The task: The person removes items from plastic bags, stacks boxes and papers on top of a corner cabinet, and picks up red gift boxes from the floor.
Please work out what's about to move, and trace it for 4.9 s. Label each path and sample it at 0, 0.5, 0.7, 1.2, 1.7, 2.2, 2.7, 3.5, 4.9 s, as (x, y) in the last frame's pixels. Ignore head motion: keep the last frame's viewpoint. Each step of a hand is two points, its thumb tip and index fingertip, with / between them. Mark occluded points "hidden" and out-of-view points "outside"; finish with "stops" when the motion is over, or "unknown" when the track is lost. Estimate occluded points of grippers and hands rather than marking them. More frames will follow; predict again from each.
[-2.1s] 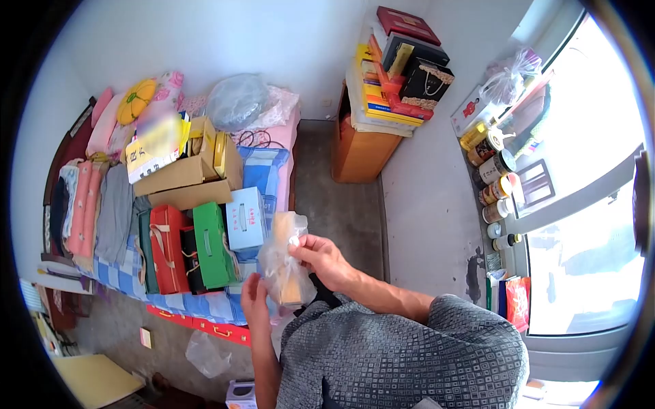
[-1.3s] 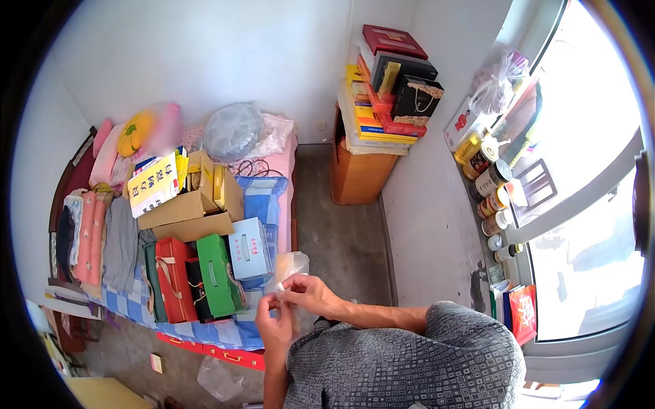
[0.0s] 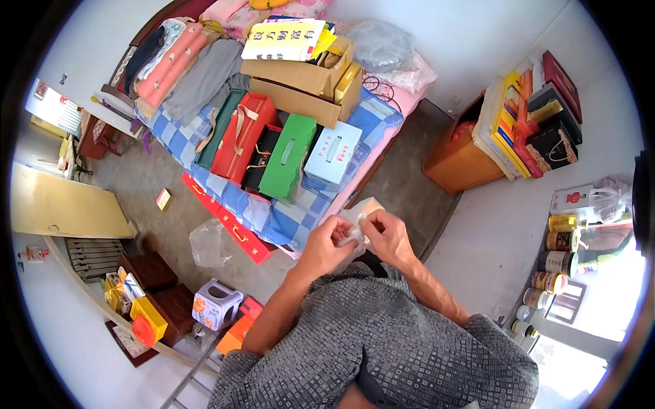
large clear plastic bag: (355, 230) (348, 224) (343, 223) (332, 221) (332, 220) (342, 224) (332, 227) (337, 231) (335, 238)
gold box with clear lid: (361, 217) (350, 219) (346, 220) (334, 216) (336, 212) (350, 217) (345, 213) (343, 223) hidden
left hand: (356, 244)/(349, 228) (344, 230)/(342, 217) (336, 228)/(337, 217) (323, 227)/(319, 210) (324, 229)/(319, 213) (335, 237)/(336, 227) (318, 231)/(318, 229) (328, 239)/(325, 227) (309, 241)/(311, 230)
right hand: (364, 222)/(367, 227) (370, 202)/(368, 206) (372, 206)/(372, 193) (351, 224)/(350, 204) (347, 220)/(346, 216) (348, 234)/(350, 232) (344, 237)/(343, 220) (358, 208)/(357, 220) (337, 230)/(329, 214)

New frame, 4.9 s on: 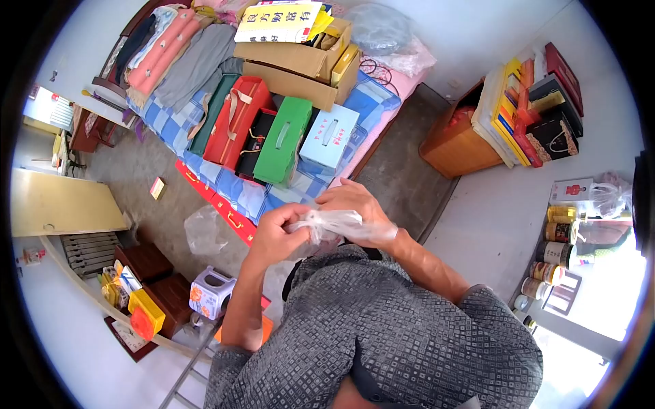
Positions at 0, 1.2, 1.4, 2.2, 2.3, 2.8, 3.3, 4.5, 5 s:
large clear plastic bag: (333, 225) (278, 209) (286, 194) (298, 187) (301, 188) (299, 202) (318, 195) (271, 247) (159, 243)
clear plastic bag with red print: hidden (316, 197) (326, 189) (346, 172) (345, 172) (327, 187) (285, 219) (179, 290) (171, 278)
gold box with clear lid: hidden (316, 197) (326, 189) (346, 172) (345, 172) (327, 187) (285, 219) (179, 290) (171, 278)
left hand: (306, 228)/(307, 217) (186, 179)/(188, 169) (206, 200)/(210, 192) (235, 203)/(265, 200) (244, 198)/(269, 194) (307, 193)/(300, 182) (268, 233)/(261, 214) (173, 318)/(173, 296) (156, 308)/(161, 285)
right hand: (335, 217)/(327, 200) (335, 174)/(322, 168) (347, 165)/(339, 158) (371, 154)/(363, 147) (370, 154)/(362, 147) (356, 166)/(345, 158) (376, 151)/(360, 152) (308, 206)/(313, 207) (177, 242)/(144, 204)

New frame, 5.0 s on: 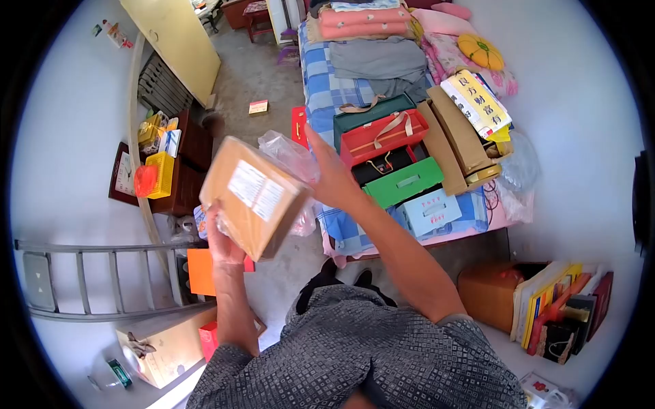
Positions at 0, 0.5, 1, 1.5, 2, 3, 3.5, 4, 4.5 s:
large clear plastic bag: (292, 169) (298, 196) stops
clear plastic bag with red print: (254, 196) (372, 209) (403, 237) (404, 242) (407, 246) (408, 252) (407, 247) (400, 246) (407, 250)
gold box with clear lid: (254, 196) (379, 204) (406, 230) (406, 237) (410, 241) (408, 248) (411, 243) (401, 248) (402, 250)
left hand: (215, 203)/(234, 190) (288, 205)/(294, 214) (385, 228)/(383, 210) (380, 225)/(383, 207) (372, 235)/(374, 229) (389, 242)/(400, 228) (381, 208)/(383, 210) (379, 216)/(382, 207) (404, 233)/(404, 221)
right hand: (298, 181)/(309, 128) (400, 211)/(397, 194) (441, 237)/(426, 221) (442, 243)/(428, 228) (444, 247)/(432, 233) (442, 246)/(432, 236) (444, 246)/(434, 237) (443, 246)/(423, 236) (444, 247)/(417, 234)

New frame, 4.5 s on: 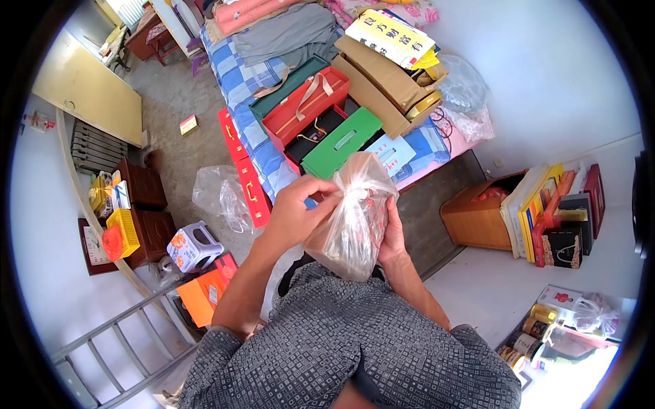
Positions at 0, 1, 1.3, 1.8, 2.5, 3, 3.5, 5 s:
clear plastic bag with red print: (353, 215) (363, 212) (364, 214) (361, 218) (362, 211) (356, 208) (358, 202) (315, 211)
gold box with clear lid: (353, 215) (367, 209) (367, 211) (368, 213) (372, 207) (374, 206) (375, 199) (292, 220)
left hand: (337, 201)/(334, 187) (337, 212)/(336, 197) (335, 213)/(332, 200) (331, 218)/(325, 196) (305, 196)/(317, 194) (294, 193)/(312, 167) (326, 222)/(333, 211) (281, 218)/(275, 199)
right hand: (396, 196)/(364, 192) (411, 195)/(386, 185) (409, 196)/(387, 185) (404, 199)/(381, 190) (407, 196)/(390, 190) (404, 194)/(389, 190) (409, 186)/(395, 181) (369, 175)/(352, 170)

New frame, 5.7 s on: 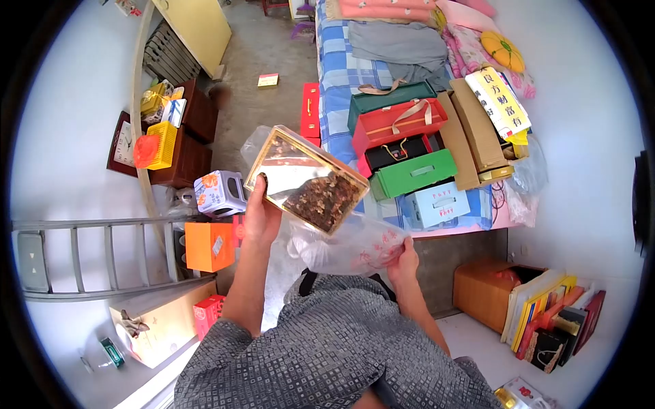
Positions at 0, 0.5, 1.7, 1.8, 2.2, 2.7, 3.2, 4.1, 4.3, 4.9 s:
clear plastic bag with red print: (348, 245) (327, 220) hidden hidden hidden (278, 197) stops
gold box with clear lid: (306, 180) (275, 179) (306, 192) (312, 193) (334, 193) (372, 180) (405, 172) (415, 187) (418, 189) (408, 194)
left hand: (260, 178)/(273, 166) (218, 185)/(236, 166) (253, 167)/(285, 159) (256, 166)/(287, 160) (284, 180)/(325, 173) (329, 162)/(383, 160) (375, 146)/(417, 157) (389, 150)/(426, 167) (392, 156)/(419, 173) (389, 201)/(390, 188)
right hand: (408, 237)/(398, 234) (354, 193)/(346, 193) (325, 217)/(338, 175) (335, 211)/(342, 175) (372, 194)/(362, 182) (393, 196)/(406, 177) (424, 191)/(432, 180) (436, 203)/(423, 200) (438, 206)/(430, 200) (416, 215)/(434, 199)

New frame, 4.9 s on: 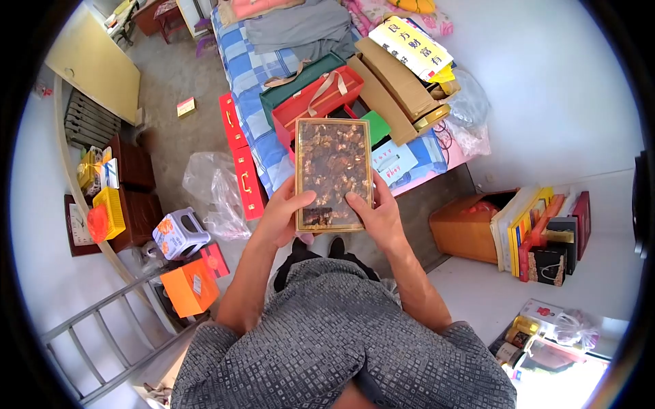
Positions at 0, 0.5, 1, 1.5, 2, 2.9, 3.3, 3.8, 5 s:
gold box with clear lid: (334, 175) (328, 183) (311, 188) (297, 196) (321, 200) (333, 204) (324, 200) (320, 184) (350, 208)
left hand: (314, 192)/(314, 175) (308, 202)/(309, 181) (286, 210)/(292, 191) (267, 217)/(279, 201) (295, 216)/(297, 197) (299, 214)/(312, 209) (291, 208)/(300, 200) (287, 203)/(295, 194) (326, 220)/(326, 198)
right hand: (349, 194)/(365, 169) (350, 200)/(348, 192) (328, 221)/(336, 202) (318, 236)/(324, 214) (341, 231)/(337, 216) (379, 218)/(353, 219) (334, 241)/(349, 206) (322, 222)/(339, 188) (358, 237)/(354, 216)

